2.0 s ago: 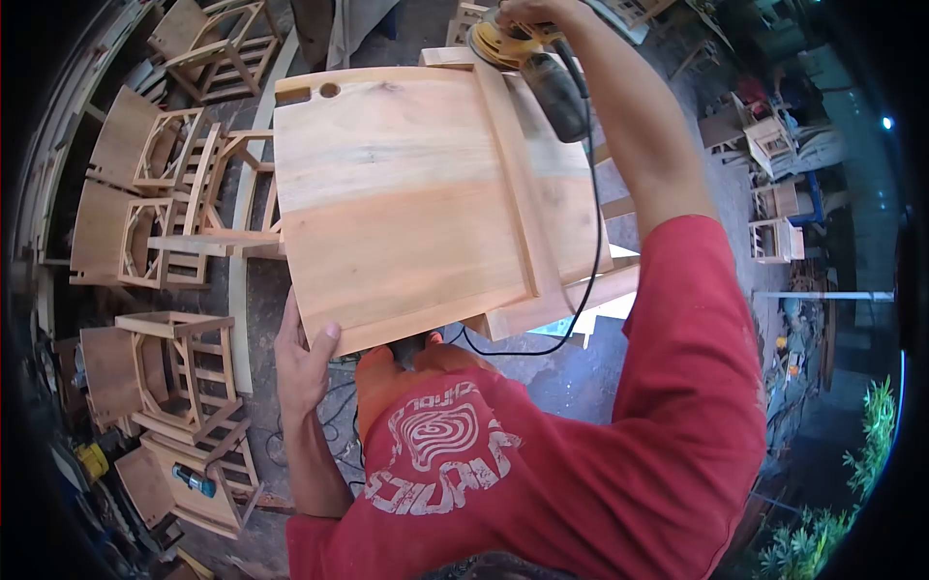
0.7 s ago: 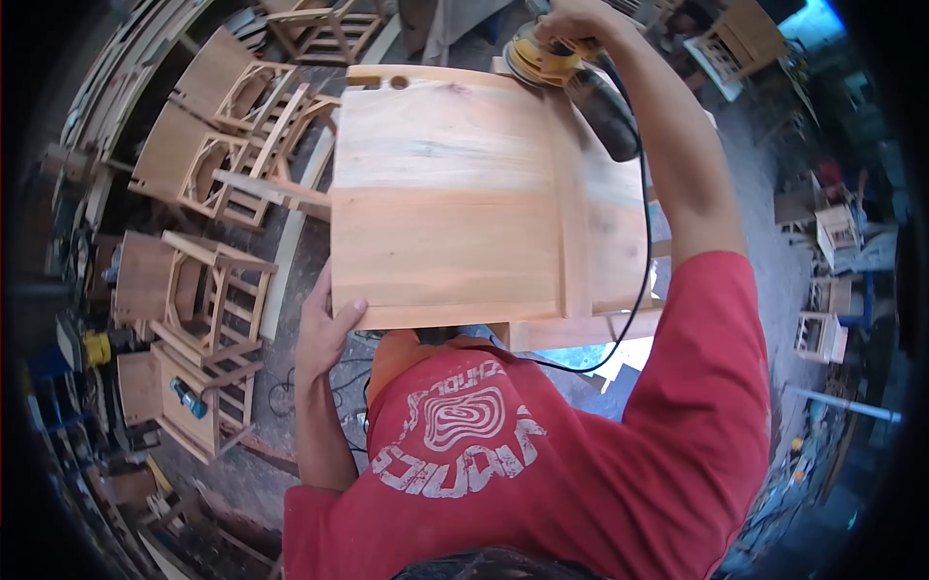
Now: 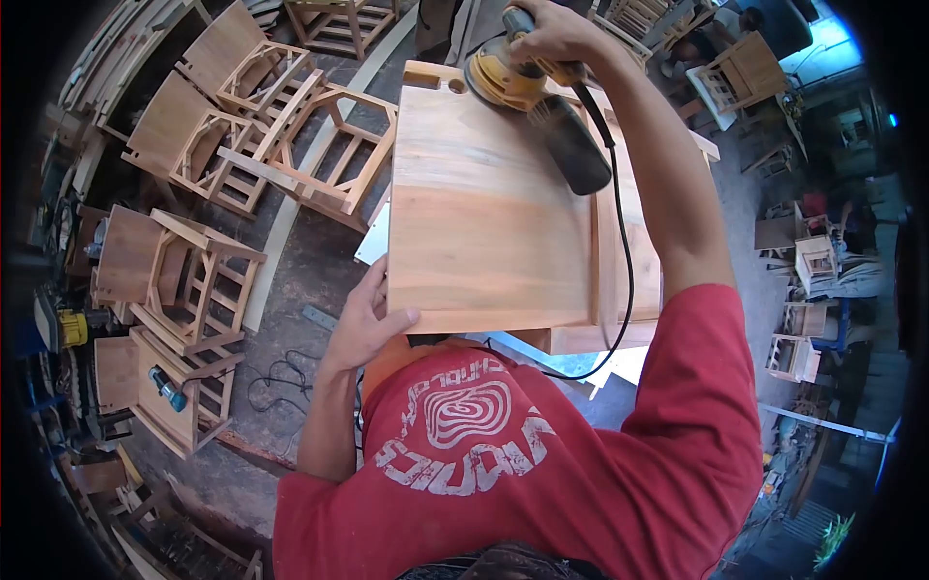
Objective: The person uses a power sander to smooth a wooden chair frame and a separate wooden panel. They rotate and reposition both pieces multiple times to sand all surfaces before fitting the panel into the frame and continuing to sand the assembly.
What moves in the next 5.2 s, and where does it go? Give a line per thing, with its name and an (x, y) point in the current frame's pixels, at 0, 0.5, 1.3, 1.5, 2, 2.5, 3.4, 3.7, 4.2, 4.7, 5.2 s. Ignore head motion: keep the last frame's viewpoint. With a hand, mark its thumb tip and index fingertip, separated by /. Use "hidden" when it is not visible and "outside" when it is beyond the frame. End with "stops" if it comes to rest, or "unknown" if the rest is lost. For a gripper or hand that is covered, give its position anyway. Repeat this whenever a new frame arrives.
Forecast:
yellow and black orbital sander: (523, 81) (470, 88) (440, 175) (429, 228) (475, 339) (520, 272) (587, 305) (585, 258) (569, 144) (573, 196) (623, 358)
wooden chair with flat panel: (523, 215) (511, 221) (484, 270) (465, 302) (457, 261) (595, 264) (507, 230) (505, 218) (482, 209) (495, 223) (526, 233)
left hand: (420, 314)/(407, 254) (432, 321)/(425, 265) (422, 333)/(436, 280) (411, 334)/(440, 273) (367, 297)/(436, 273) (368, 288)/(416, 265) (429, 251)/(448, 230) stops
right hand: (517, 55)/(513, 16) (467, 63)/(467, 15) (442, 142)/(445, 77) (435, 226)/(449, 142) (476, 353)/(506, 275) (503, 319)/(522, 249) (598, 295)/(643, 244) (594, 249)/(633, 201) (575, 111)/(603, 82) (582, 167)/(618, 126) (625, 374)/(684, 324)

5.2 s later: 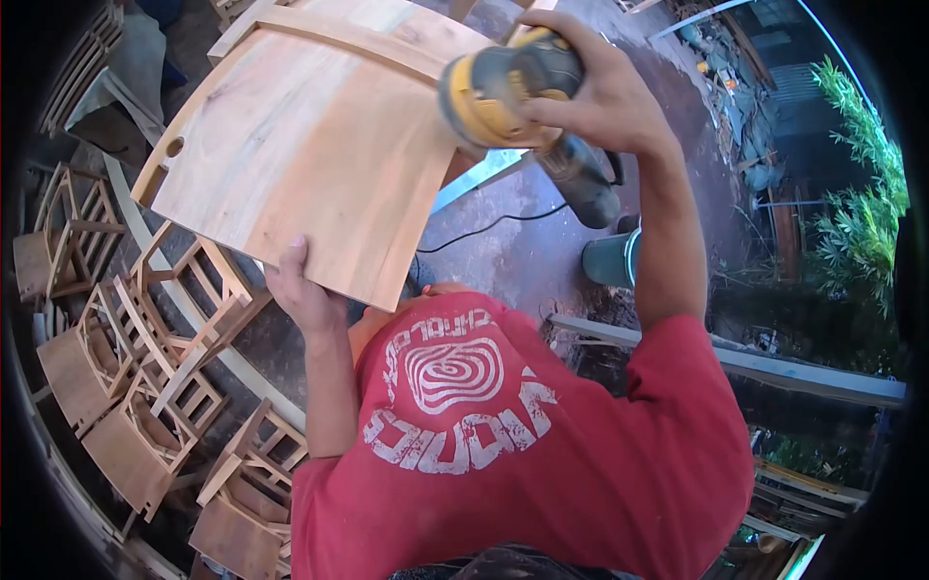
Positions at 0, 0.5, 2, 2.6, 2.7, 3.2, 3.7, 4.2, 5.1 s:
yellow and black orbital sander: (515, 99) (550, 152) (553, 144) (526, 169) (511, 178) (511, 164) (515, 182) (496, 150) (544, 150)
wooden chair with flat panel: (334, 130) (372, 101) (344, 123) (329, 149) (331, 150) (333, 139) (324, 142) (325, 138) (355, 121)
left hand: (300, 240)/(285, 210) (287, 237)/(279, 225) (274, 248)/(265, 243) (293, 253)/(288, 227) (299, 253)/(298, 224) (337, 237)/(324, 207) (334, 235)/(319, 201) (331, 233)/(316, 201) (325, 235)/(311, 204)
right hand: (533, 106)/(524, 23) (559, 172)/(583, 117) (559, 163)/(574, 110) (543, 202)/(521, 138) (532, 218)/(503, 159) (528, 214)/(488, 170) (517, 233)/(488, 205) (488, 201)/(466, 179) (565, 163)/(567, 108)

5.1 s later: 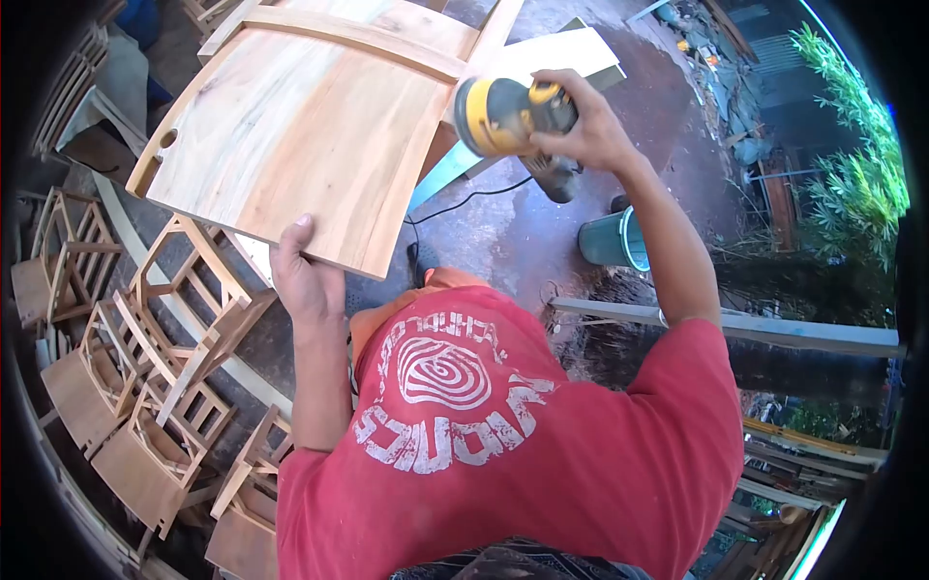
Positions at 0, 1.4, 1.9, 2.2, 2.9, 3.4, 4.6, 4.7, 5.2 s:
yellow and black orbital sander: (515, 119) (567, 113) (613, 168) (640, 155) (632, 65) (572, 20) (381, 120) (407, 104) (406, 111)
wooden chair with flat panel: (327, 109) (459, 17) (496, 48) (445, 74) (384, 100) (391, 40) (342, 119) (345, 131) (342, 132)
left hand: (304, 221)/(290, 194) (486, 79)/(491, 36) outside (355, 16)/outside (290, 78)/(274, 69) (312, 90)/(279, 86) (403, 259)/(349, 222) stops
right hand: (538, 130)/(534, 76) (576, 139)/(575, 104) (621, 183)/(619, 156) (650, 172)/(653, 146) (642, 74)/(636, 33) (580, 20)/outside (407, 113)/(342, 76) (425, 99)/(360, 61) (420, 108)/(359, 69)

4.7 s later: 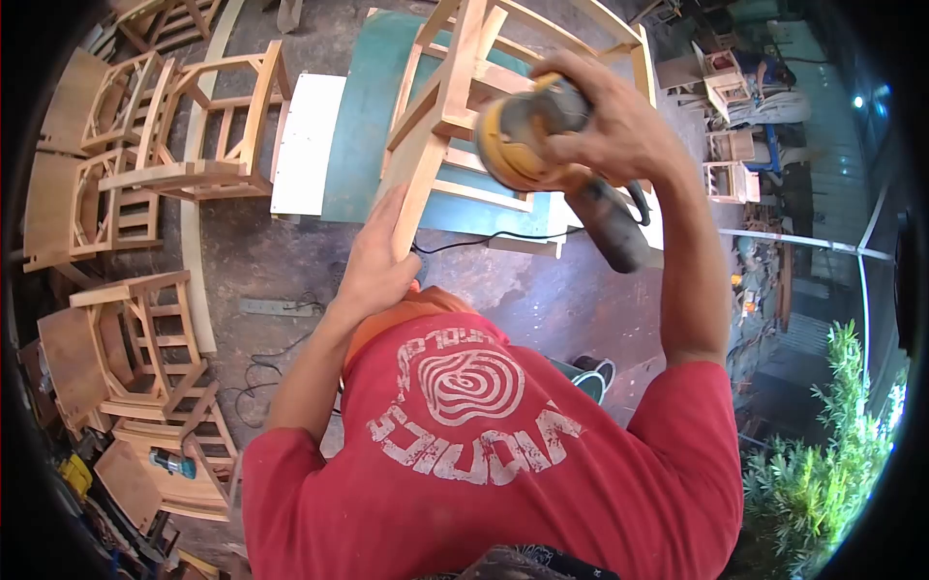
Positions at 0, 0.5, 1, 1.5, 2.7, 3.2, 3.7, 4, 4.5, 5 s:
yellow and black orbital sander: (537, 138) (532, 142) (500, 122) (486, 58) (499, 114) (517, 138) (497, 119) (480, 126) (471, 82) (495, 8)
wooden chair with flat panel: (464, 116) (462, 114) (445, 111) (461, 121) (438, 114) (461, 108) (438, 111) (430, 113) (437, 133) (480, 119)
right hand: (554, 146)/(537, 75) (545, 148)/(530, 79) (521, 128)/(507, 59) (483, 44)/outside (517, 122)/(507, 55) (539, 143)/(522, 74) (525, 134)/(505, 64) (510, 139)/(490, 69) (490, 81)/(480, 16) outside

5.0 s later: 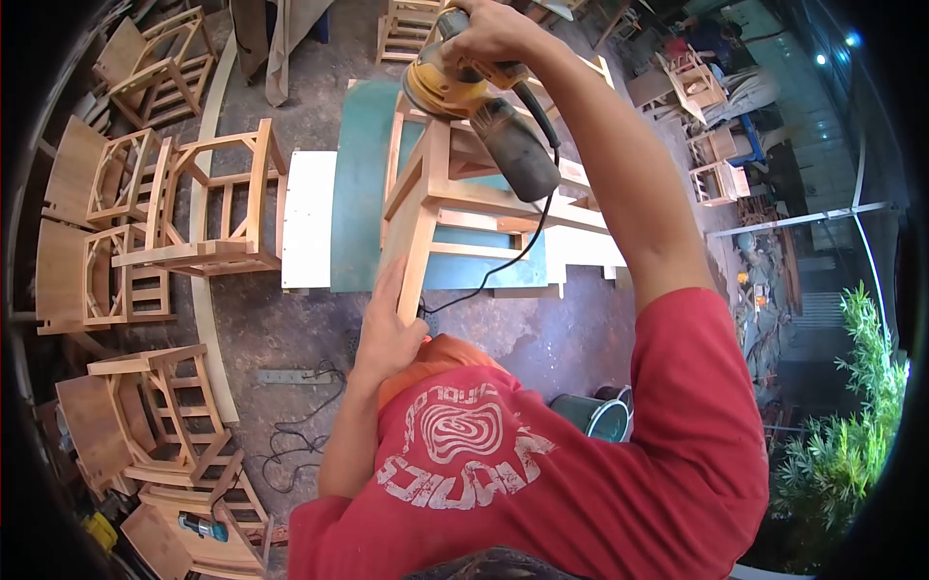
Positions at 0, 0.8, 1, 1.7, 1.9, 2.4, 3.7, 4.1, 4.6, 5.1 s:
yellow and black orbital sander: (462, 80) (449, 6) outside outside (481, 7) (567, 49) (660, 163) (666, 219) (648, 240) (570, 231)
wooden chair with flat panel: (464, 188) (476, 150) (472, 148) (468, 146) (478, 152) (492, 158) (501, 174) (504, 180) (490, 180) (481, 171)
left hand: (414, 319)/(400, 258) (415, 304)/(393, 274) (414, 301)/(392, 275) (417, 301)/(396, 277) (415, 300)/(396, 276) (414, 304)/(394, 278) (419, 300)/(390, 282) (412, 304)/(385, 281) (410, 304)/(385, 278) (404, 316)/(385, 273)
right hand: (450, 56)/(454, 10) outside outside outside outside (563, 24)/(563, 7) (667, 148)/(666, 119) (675, 209)/(678, 185) (654, 250)/(658, 212) (554, 262)/(559, 235)

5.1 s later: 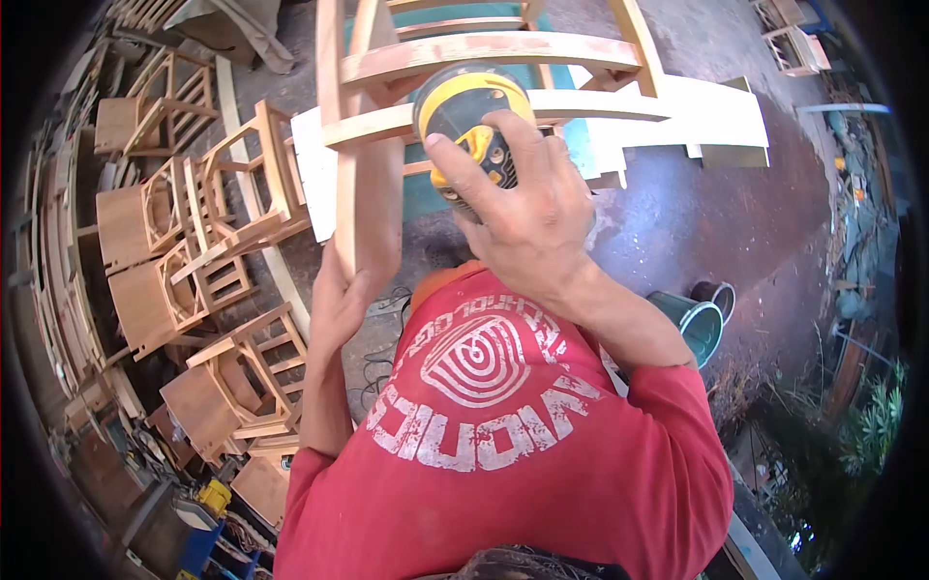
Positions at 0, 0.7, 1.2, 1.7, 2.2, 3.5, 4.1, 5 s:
yellow and black orbital sander: (472, 133) (382, 158) (674, 147) (743, 162) (700, 117) (720, 11) (689, 77) (646, 161)
wooden chair with flat panel: (414, 80) (444, 60) (451, 83) (474, 70) (576, 45) (572, 30) (570, 32) (532, 90)
left hand: (362, 268)/(342, 226) (376, 272)/(361, 218) (366, 275)/(348, 225) (363, 275)/(342, 229) (593, 115)/(611, 55) (577, 105)/(604, 49) (577, 112)/(611, 57) (602, 64)/(575, 30)
right hand: (467, 182)/(438, 150) (368, 214)/(314, 200) (669, 160)/(717, 135) (748, 174)/(776, 155) (717, 126)/(710, 79) (721, 13)/outside (708, 82)/(699, 47) (624, 190)/(676, 193)

